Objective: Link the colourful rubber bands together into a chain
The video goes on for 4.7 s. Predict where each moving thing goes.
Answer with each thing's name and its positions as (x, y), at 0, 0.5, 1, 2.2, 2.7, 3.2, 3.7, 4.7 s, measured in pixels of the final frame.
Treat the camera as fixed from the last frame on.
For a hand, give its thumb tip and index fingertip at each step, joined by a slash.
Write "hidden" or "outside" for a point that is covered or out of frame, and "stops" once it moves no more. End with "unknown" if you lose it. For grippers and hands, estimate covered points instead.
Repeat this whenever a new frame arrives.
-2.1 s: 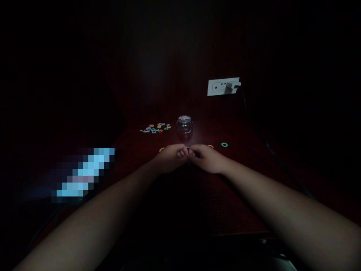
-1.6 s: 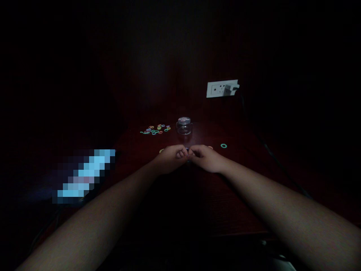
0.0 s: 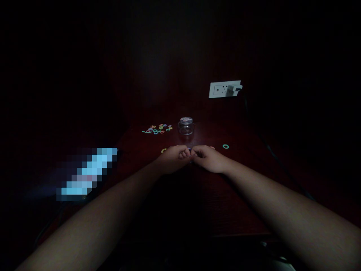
left hand: (194, 159)/(190, 160) (194, 159)/(190, 160) (194, 159)/(190, 161) (192, 158)/(189, 157) (190, 156)/(189, 155) (192, 155)/(189, 154) stops

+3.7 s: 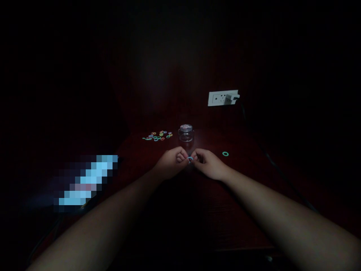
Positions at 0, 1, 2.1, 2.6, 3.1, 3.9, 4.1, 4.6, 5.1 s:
blue rubber band: (190, 159) (189, 159) (171, 144) (171, 147) (188, 157) (198, 150) (200, 150) (201, 155) (199, 154)
left hand: (191, 161)/(188, 160) (189, 162)/(187, 160) (171, 148)/(170, 148) (170, 148)/(170, 148) (184, 158)/(183, 158) (184, 159)/(184, 159) (183, 158)/(183, 158) (183, 159)/(184, 159) (155, 141)/(154, 142)
right hand: (191, 162)/(192, 162) (190, 161)/(192, 162) (189, 174)/(201, 173) (191, 178)/(204, 178) (191, 165)/(192, 161) (201, 152)/(201, 154) (205, 152)/(204, 153) (205, 157)/(203, 157) (192, 168)/(204, 171)

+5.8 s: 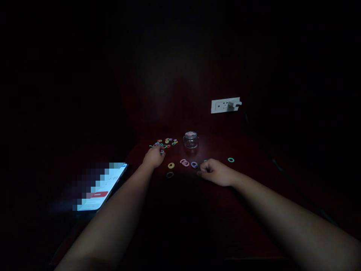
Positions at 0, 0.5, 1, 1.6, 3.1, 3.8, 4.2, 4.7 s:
light blue rubber band: (162, 152) (161, 152) (179, 152) hidden (196, 169) (196, 168) (197, 167) (195, 165)
left hand: (165, 153)/(164, 150) (161, 153)/(162, 151) (180, 153)/(182, 150) (197, 171)/(198, 168) (194, 171)/(193, 170) (195, 173)/(197, 169) (194, 171)/(196, 170) (192, 168)/(193, 167)
right hand: (198, 174)/(209, 177) (198, 175)/(210, 177) (197, 171)/(200, 174) (197, 172)/(198, 173) (196, 173)/(197, 172) (195, 171)/(200, 172) (195, 172)/(199, 172) (197, 169)/(198, 169)

